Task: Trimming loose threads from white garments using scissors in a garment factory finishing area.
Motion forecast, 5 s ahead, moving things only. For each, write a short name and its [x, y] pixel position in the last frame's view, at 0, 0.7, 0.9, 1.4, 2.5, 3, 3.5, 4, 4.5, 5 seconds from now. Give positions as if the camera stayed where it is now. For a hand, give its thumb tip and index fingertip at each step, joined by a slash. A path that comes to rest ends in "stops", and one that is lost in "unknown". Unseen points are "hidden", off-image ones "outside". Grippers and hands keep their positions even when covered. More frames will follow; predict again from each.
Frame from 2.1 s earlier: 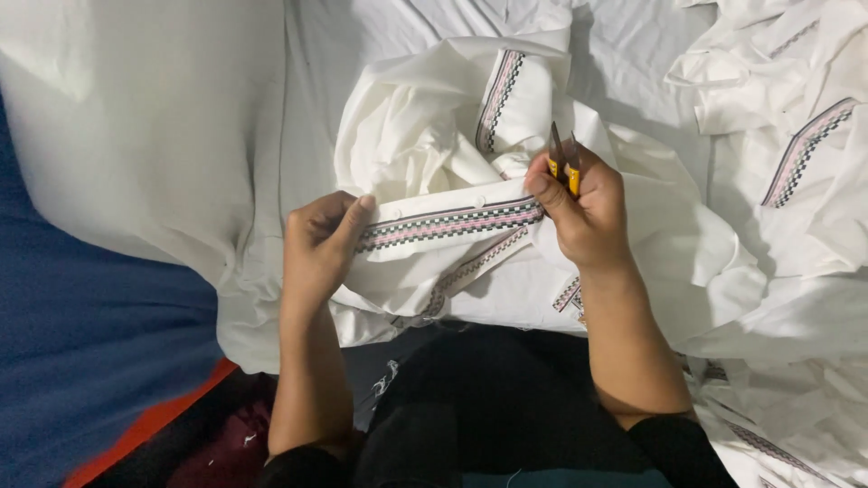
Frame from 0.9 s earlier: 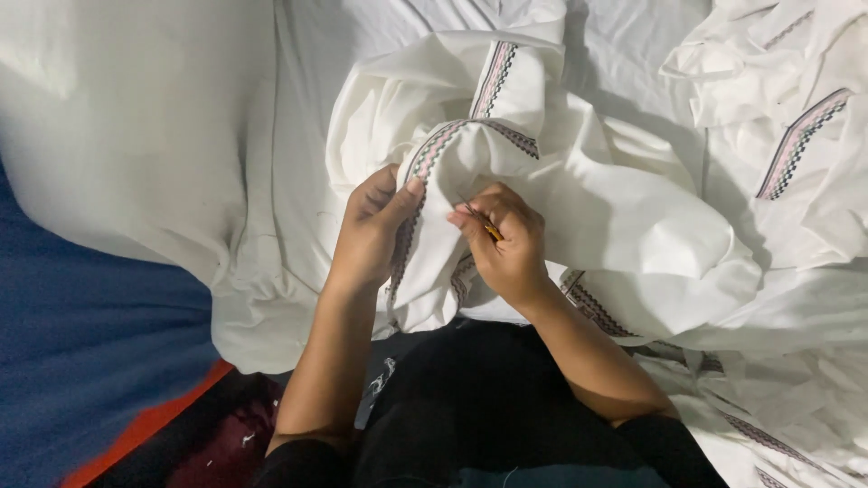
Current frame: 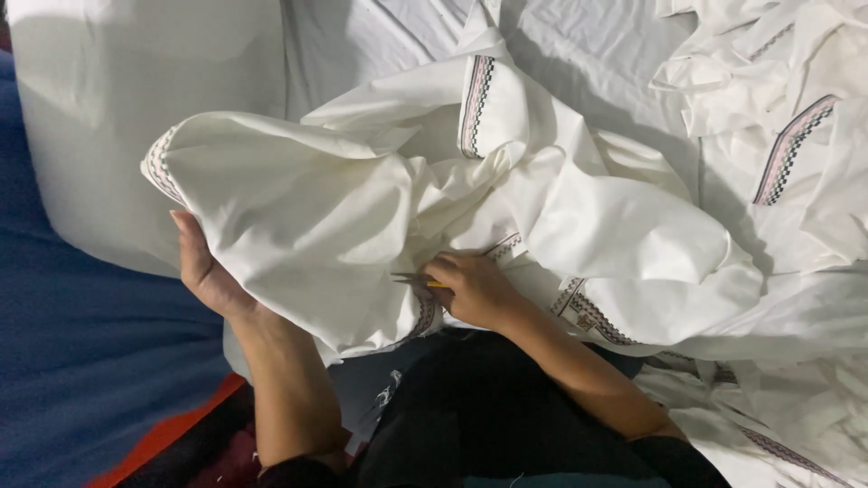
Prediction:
yellow-handled thread snips: [423, 281] [429, 233] [566, 204] [482, 195] [593, 173] [579, 182] [573, 168] [581, 178] [578, 171] [554, 250]
white shirt with patterned trim: [454, 203] [460, 208] [460, 208] [492, 201] [486, 191] [483, 187] [477, 187] [483, 183] [477, 188] [481, 193]
left hand: [177, 214]/[200, 170] [244, 202]/[179, 201] [285, 214]/[238, 189] [364, 169]/[363, 165] [406, 232]/[379, 186] [380, 161]/[383, 153] [417, 343]/[415, 321] [364, 158]/[364, 160] [457, 311]/[453, 266] [390, 215]/[395, 213]
right hand: [425, 284]/[419, 264] [430, 222]/[427, 225] [532, 208]/[529, 219] [476, 204]/[482, 165] [565, 172]/[567, 172] [558, 178]/[560, 177] [554, 170]/[554, 167] [561, 180]/[562, 177] [558, 175]/[559, 169] [525, 262]/[538, 237]

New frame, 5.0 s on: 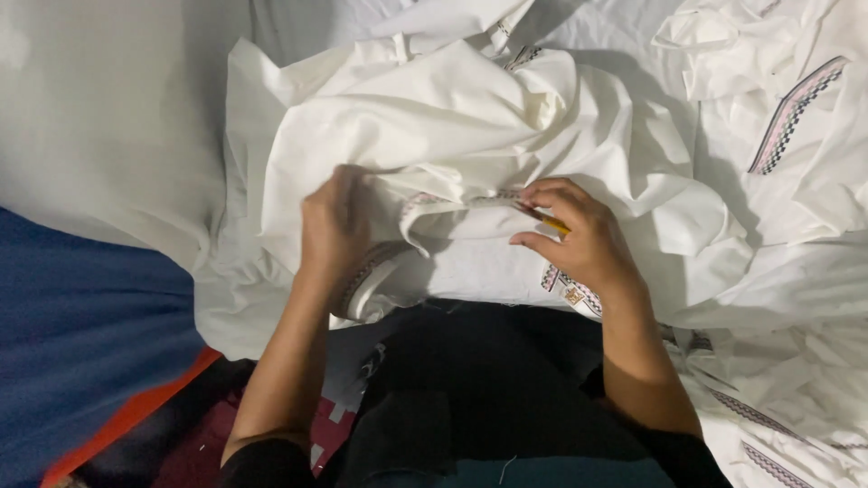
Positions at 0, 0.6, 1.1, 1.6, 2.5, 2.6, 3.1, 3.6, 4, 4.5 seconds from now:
yellow-handled thread snips: [544, 218] [578, 193] [554, 186] outside [596, 188] [618, 193] [647, 190] [510, 196] [521, 169] [502, 194]
white shirt with patterned trim: [468, 156] [472, 156] [484, 152] [472, 48] [450, 84] [458, 86] [447, 81] [455, 86] [451, 80] [449, 81]
left hand: [369, 179]/[374, 177] [418, 229]/[405, 181] [346, 114]/[337, 109] unknown
right hand: [513, 231]/[528, 204] [560, 187]/[565, 184] [553, 183]/[555, 165] [670, 22]/outside [563, 177]/[579, 177] [572, 176]/[589, 178] [622, 143]/[635, 151] [484, 174]/[490, 186] [526, 195]/[506, 182] [497, 214]/[511, 178]

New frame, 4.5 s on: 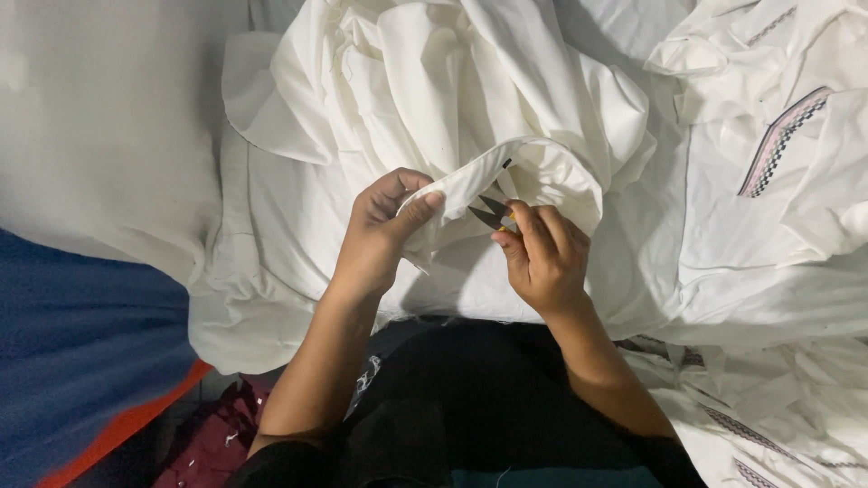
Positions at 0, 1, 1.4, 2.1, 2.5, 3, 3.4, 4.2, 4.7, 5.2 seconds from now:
yellow-handled thread snips: [498, 217] [492, 217] [488, 217] [504, 233] [481, 298] [615, 183] [621, 171] [574, 180] [616, 169] [650, 188]
left hand: [442, 200]/[439, 198] [442, 200]/[440, 200] [442, 201]/[439, 200] [436, 202]/[437, 200] [393, 188]/[396, 187] [358, 175]/[363, 180] [360, 174]/[364, 183] [501, 220]/[499, 223] [411, 275]/[394, 269] [334, 225]/[339, 217]
right hand: [493, 237]/[507, 201] [489, 236]/[499, 206] [488, 236]/[498, 206] [468, 232]/[498, 208] [479, 281]/[483, 280] [584, 186]/[583, 190] [596, 178]/[589, 187] [547, 192]/[540, 198] [588, 178]/[582, 185] [614, 179]/[613, 191]

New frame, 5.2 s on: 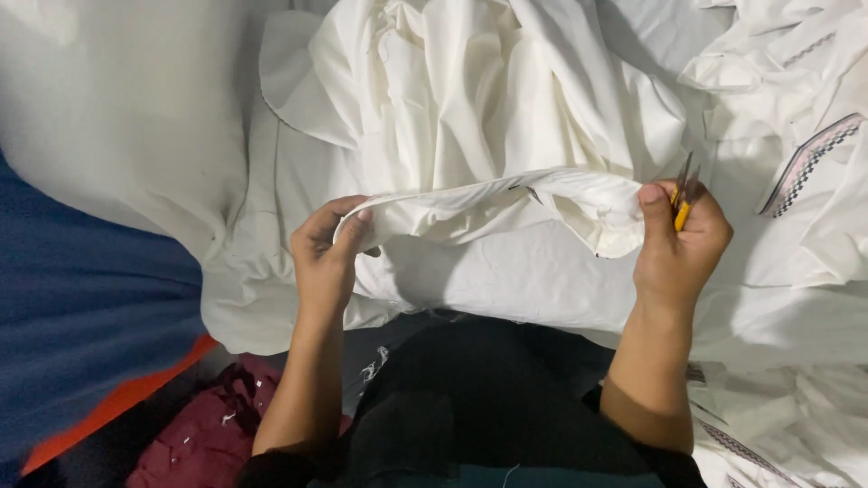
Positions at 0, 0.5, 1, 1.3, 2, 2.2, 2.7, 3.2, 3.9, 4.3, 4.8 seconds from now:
yellow-handled thread snips: [682, 199] [610, 238] [576, 274] [589, 261] [586, 291] [552, 292] [453, 256] [487, 246] [468, 245] stops
white shirt with patterned trim: [488, 115] [484, 119] [480, 124] [484, 122] [472, 132] [474, 134] [469, 136] [461, 125] [457, 118] [458, 120] [464, 123]
left hand: [364, 212]/[368, 204] [332, 205]/[304, 212] [429, 240]/[454, 246] [450, 226]/[454, 228] [431, 222]/[434, 220] [463, 232]/[469, 223] [471, 252]/[474, 262] [434, 210]/[446, 211] [427, 200]/[436, 224] [421, 211]/[424, 238] [427, 219]/[436, 227]
right hand: [648, 188]/[643, 199] [623, 214]/[622, 233] [588, 243]/[580, 234] [582, 242]/[597, 233] [569, 263]/[589, 248] [521, 265]/[541, 244] [453, 235]/[446, 237] [466, 238]/[470, 230] [480, 236]/[455, 253] stops

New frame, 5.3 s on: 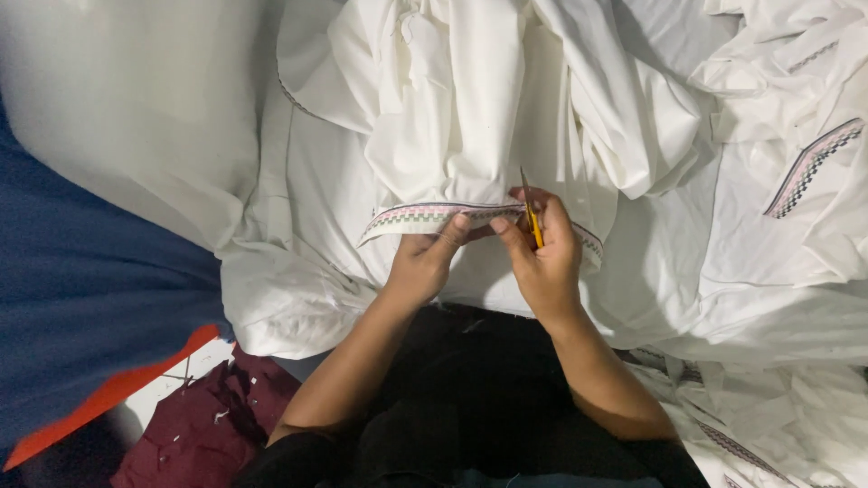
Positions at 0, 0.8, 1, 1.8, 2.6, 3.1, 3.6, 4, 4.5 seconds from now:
yellow-handled thread snips: [532, 214] [541, 208] [546, 205] [545, 231] [486, 254] [495, 248] [526, 224] [541, 224] [497, 250]
left hand: [471, 210]/[487, 201] [456, 264]/[454, 257] [444, 240]/[449, 220] [457, 213]/[461, 219] [462, 208]/[465, 214] [441, 208]/[445, 216] [403, 225]/[393, 221] [444, 224]/[446, 223] [439, 250]/[435, 260]
right hand: [498, 215]/[523, 188] [512, 209]/[517, 210] [519, 205]/[525, 207] [555, 242]/[530, 234] [490, 245]/[470, 258] [501, 247]/[483, 257] [492, 224]/[501, 237] [513, 221]/[516, 236] [502, 260]/[486, 265]

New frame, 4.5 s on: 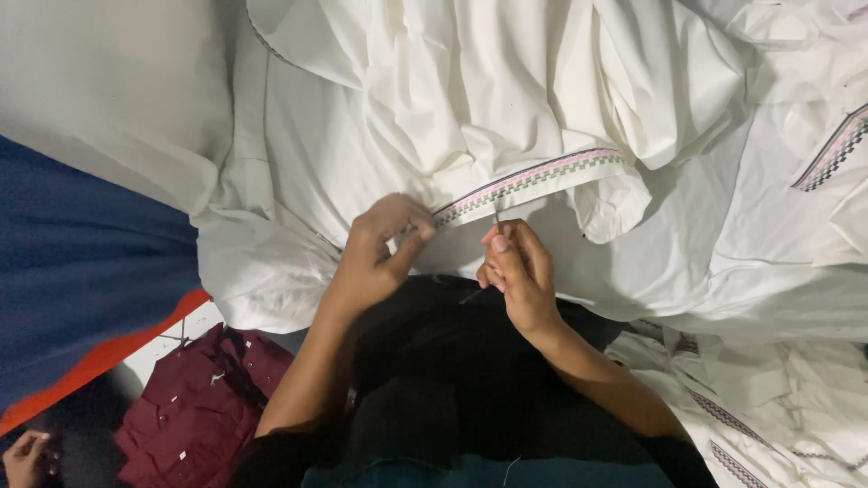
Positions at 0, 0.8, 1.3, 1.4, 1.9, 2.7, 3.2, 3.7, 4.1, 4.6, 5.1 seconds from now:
yellow-handled thread snips: [498, 225] [581, 192] [563, 218] [570, 212] [574, 205] [524, 255] [525, 260] [518, 256] [522, 250] [564, 234] [619, 189]
left hand: [434, 227]/[430, 238] [463, 220]/[446, 196] [509, 201]/[511, 198] [508, 204]/[507, 202] [495, 211]/[493, 193] [498, 196]/[501, 201] [511, 202]/[513, 192] [511, 197]/[515, 199] [512, 195]/[514, 203] [493, 270]/[476, 275] [414, 234]/[410, 207]
right hand: [503, 236]/[486, 241] [537, 190]/[540, 213] [517, 203]/[520, 219] [520, 202]/[523, 218] [532, 198]/[531, 219] [538, 252]/[501, 254] [541, 253]/[504, 263] [534, 250]/[500, 262] [534, 245]/[505, 259] [551, 245]/[541, 245] [562, 179]/[590, 187]

